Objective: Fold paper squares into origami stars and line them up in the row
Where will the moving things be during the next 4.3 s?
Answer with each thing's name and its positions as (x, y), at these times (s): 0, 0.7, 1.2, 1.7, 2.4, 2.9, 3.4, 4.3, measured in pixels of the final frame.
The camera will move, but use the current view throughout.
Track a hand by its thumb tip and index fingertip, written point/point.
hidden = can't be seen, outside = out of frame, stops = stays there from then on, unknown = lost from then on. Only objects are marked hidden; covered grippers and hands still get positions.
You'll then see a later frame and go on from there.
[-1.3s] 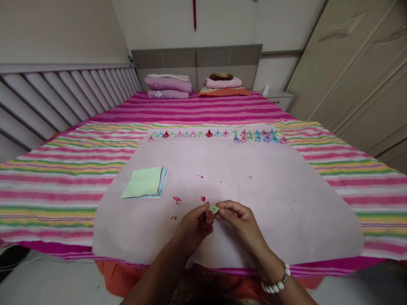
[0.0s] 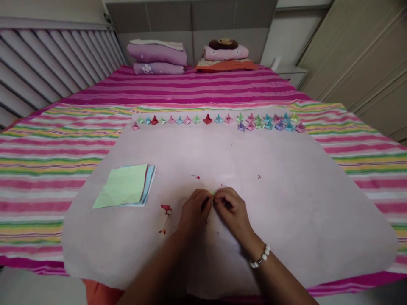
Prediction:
light green origami star: (212, 195) (212, 197) (214, 195) (214, 196) (227, 143) (231, 126) (231, 127) (227, 127)
left hand: (210, 199)/(215, 199) (202, 199)/(209, 197) (209, 200)/(213, 197) (207, 196)/(211, 196) unknown
right hand: (217, 199)/(215, 202) (223, 198)/(220, 202) (222, 199)/(218, 202) (220, 198)/(217, 202) (232, 146)/(232, 149) (233, 123)/(236, 121) (228, 132)/(230, 130) (153, 202)/(145, 200)

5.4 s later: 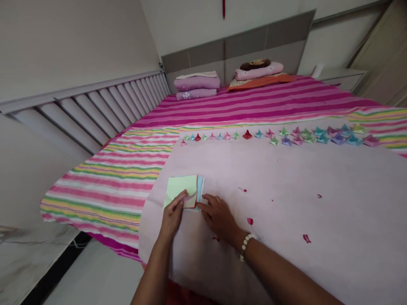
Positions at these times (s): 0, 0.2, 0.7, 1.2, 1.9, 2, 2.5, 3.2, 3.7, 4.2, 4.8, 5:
red paper square: (196, 191) (196, 191) (196, 191) (196, 191) (196, 191) (196, 191) (196, 191) (196, 191) (192, 202) (193, 199) (191, 200) (190, 200)
left hand: (185, 200)/(187, 193) (183, 199)/(184, 196) (185, 200)/(188, 199) (191, 205)/(187, 194) (190, 204)/(190, 201) (190, 204)/(191, 204) (188, 204)/(190, 207) (194, 207)/(192, 199) (192, 205)/(192, 199) (190, 204)/(193, 201) (191, 205)/(191, 200) (190, 206)/(190, 198)
right hand: (205, 211)/(195, 203) (205, 211)/(195, 203) (205, 212)/(195, 203) (205, 211)/(195, 202) (204, 211)/(195, 202) (204, 211)/(195, 202) (205, 211)/(195, 203) (205, 211)/(195, 202) (204, 211)/(195, 202) (200, 207)/(194, 201) (197, 202)/(192, 204) (194, 202)/(191, 207)

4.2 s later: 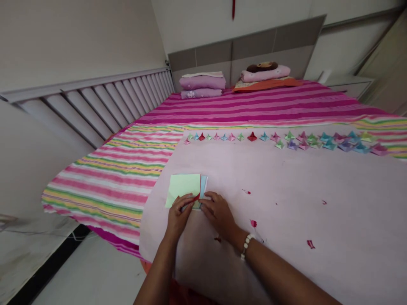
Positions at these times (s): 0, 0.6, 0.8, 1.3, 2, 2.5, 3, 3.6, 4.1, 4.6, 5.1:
red paper square: (196, 198) (194, 199) (193, 198) (213, 192) (247, 228) (266, 277) outside outside outside outside outside
left hand: (192, 203)/(195, 200) (193, 204)/(194, 199) (192, 205)/(192, 197) (192, 205)/(195, 201) (206, 213)/(228, 218) (250, 267)/(254, 257) outside/(275, 289) outside/(275, 294) outside/(265, 284) outside/(268, 282) outside/(284, 290)
right hand: (203, 206)/(196, 200) (199, 201)/(194, 203) (197, 201)/(194, 205) (230, 206)/(224, 204) (278, 263)/(274, 264) (298, 285)/(294, 253) outside/(313, 266) outside/(331, 289) outside outside outside/(308, 261)

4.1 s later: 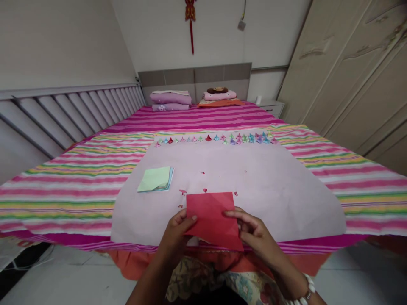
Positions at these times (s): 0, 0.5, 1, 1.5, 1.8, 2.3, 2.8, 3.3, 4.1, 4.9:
red paper square: (213, 218) (216, 204) (212, 209) (208, 208) (206, 207) (216, 224) (220, 235) (220, 240) (204, 200) (208, 206)
left hand: (200, 215)/(201, 209) (203, 216)/(203, 208) (206, 207)/(210, 207) (207, 211)/(207, 218) (204, 212)/(200, 227) (209, 223)/(213, 224) (216, 222)/(220, 229) (218, 225)/(221, 211) (204, 203)/(204, 197) (203, 203)/(207, 205)
right hand: (234, 231)/(225, 214) (228, 212)/(226, 217) (225, 214)/(227, 197) (224, 217)/(225, 202) (226, 213)/(230, 193) (222, 216)/(221, 210) (222, 211)/(223, 217) (225, 211)/(225, 208) (228, 210)/(229, 196) (225, 212)/(223, 205)

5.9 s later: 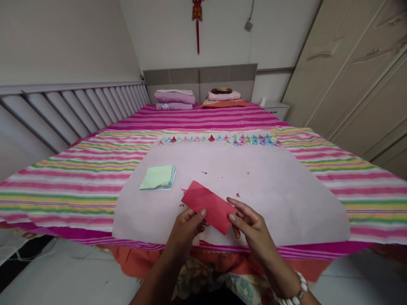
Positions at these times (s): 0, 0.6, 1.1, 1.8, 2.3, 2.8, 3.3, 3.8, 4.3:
red paper square: (209, 207) (211, 209) (211, 210) (209, 208) (210, 205) (211, 205) (218, 213) (219, 219) (221, 223)
left hand: (209, 209)/(208, 214) (205, 208)/(205, 219) (210, 212)/(210, 214) (206, 208)/(207, 214) (208, 211)/(206, 222) (212, 214)/(214, 212) (215, 219)/(217, 221) (215, 218)/(213, 218) (213, 221)/(213, 209)
right hand: (229, 214)/(226, 200) (232, 211)/(226, 200) (227, 217)/(226, 198) (226, 232)/(217, 213) (228, 224)/(225, 221) (226, 212)/(228, 215) (221, 215)/(223, 216) (224, 209)/(224, 213) (229, 208)/(227, 204)

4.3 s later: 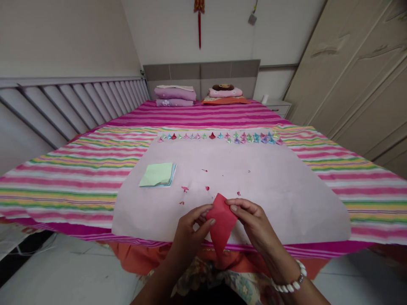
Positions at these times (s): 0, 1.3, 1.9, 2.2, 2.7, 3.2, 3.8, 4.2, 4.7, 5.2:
red paper square: (221, 222) (219, 219) (222, 224) (222, 225) (222, 225) (222, 224) (220, 213) (216, 215) (218, 211) (216, 206)
left hand: (213, 220)/(213, 207) (210, 217)/(210, 224) (213, 221)/(212, 229) (213, 221)/(212, 230) (214, 223)/(212, 231) (212, 221)/(212, 229) (215, 209)/(213, 205) (214, 218)/(212, 200) (211, 205)/(218, 206) (218, 212)/(218, 215)
right hand: (230, 206)/(227, 202) (224, 204)/(223, 220) (222, 206)/(223, 218) (223, 206)/(222, 217) (222, 206)/(224, 218) (223, 206)/(220, 213) (218, 213)/(214, 214) (222, 215)/(211, 210) (227, 207)/(223, 209) (219, 213)/(221, 216)

